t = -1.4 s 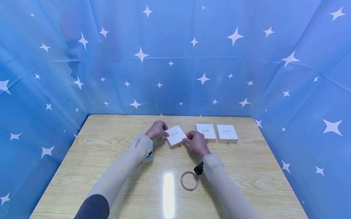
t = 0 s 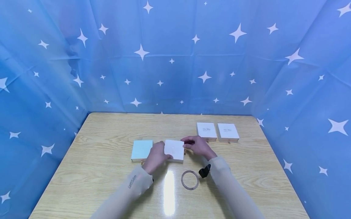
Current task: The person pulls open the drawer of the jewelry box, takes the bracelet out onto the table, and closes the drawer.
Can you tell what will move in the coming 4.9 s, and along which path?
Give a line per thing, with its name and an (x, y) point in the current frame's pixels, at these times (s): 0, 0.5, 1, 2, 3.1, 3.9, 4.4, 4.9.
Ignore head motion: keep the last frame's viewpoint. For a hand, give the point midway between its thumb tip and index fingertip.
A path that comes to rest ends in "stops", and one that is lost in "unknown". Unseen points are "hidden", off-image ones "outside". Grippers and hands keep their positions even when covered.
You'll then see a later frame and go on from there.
left hand: (174, 154) (174, 154) (177, 148) (178, 152) stops
right hand: (186, 144) (186, 144) (191, 142) (188, 152) (191, 152) (193, 153) (195, 153) (197, 153)

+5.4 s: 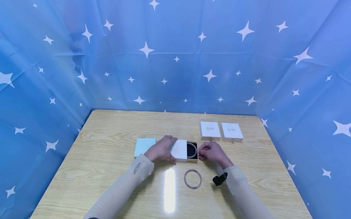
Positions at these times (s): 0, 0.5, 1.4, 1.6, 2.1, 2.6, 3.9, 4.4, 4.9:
pinkish bangle bracelet: (191, 150) (191, 150) (191, 150) (191, 150) (195, 151) (195, 151) (193, 150) (194, 149) (203, 148)
right hand: (204, 153) (208, 153) (209, 149) (208, 147) (198, 149) (194, 151) (193, 151) (195, 150) (202, 148)

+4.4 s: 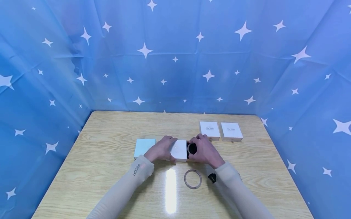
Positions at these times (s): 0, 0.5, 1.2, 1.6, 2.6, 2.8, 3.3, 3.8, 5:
pinkish bangle bracelet: (194, 148) (202, 148) (214, 166) (215, 178) stops
right hand: (194, 150) (202, 148) (214, 166) (215, 180) (213, 177) (214, 167) (214, 152) (209, 149) (208, 151)

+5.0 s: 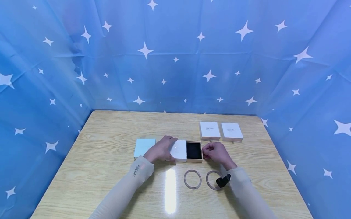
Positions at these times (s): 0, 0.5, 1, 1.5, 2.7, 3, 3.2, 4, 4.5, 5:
white jewelry box with drawer: (183, 151) (182, 150) (181, 151) (180, 151) (177, 151) (177, 151) (177, 150) (177, 151) (177, 150) (173, 150)
left hand: (181, 150) (181, 150) (181, 150) (181, 150) (181, 148) (180, 147) (177, 148) (178, 154) (175, 151) (171, 145)
right hand: (208, 152) (204, 152) (202, 152) (198, 152) (193, 148) (193, 145) (191, 144) (189, 146) (190, 149) (186, 153)

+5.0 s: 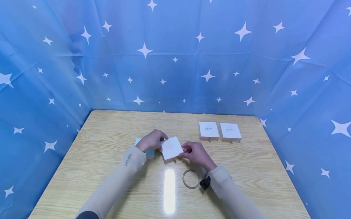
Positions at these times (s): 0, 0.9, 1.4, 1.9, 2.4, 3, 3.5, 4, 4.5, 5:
white jewelry box with dark lettering: (208, 131) (208, 131) (208, 131) (208, 131) (208, 131) (209, 130) (208, 131) (206, 134) (204, 139) (201, 146)
left hand: (170, 145) (168, 142) (177, 134) (191, 127) (200, 123) (206, 124) (206, 126) (204, 132) (201, 140) (201, 149)
right hand: (185, 153) (181, 154) (189, 145) (207, 136) (218, 133) (218, 138) (219, 139) (217, 138) (216, 140) (213, 142)

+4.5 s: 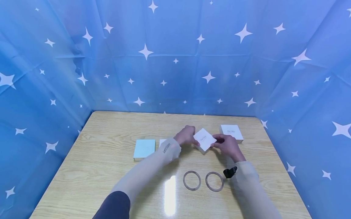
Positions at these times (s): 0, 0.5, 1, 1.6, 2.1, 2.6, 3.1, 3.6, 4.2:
white jewelry box with dark lettering: (205, 140) (202, 147) (202, 151) (202, 151) (203, 151) stops
left hand: (201, 141) (202, 150) (202, 155) (202, 151) (206, 151) stops
right hand: (217, 141) (214, 143) (212, 145) (216, 142) (216, 149) (216, 151) (217, 152) (218, 153) (221, 153)

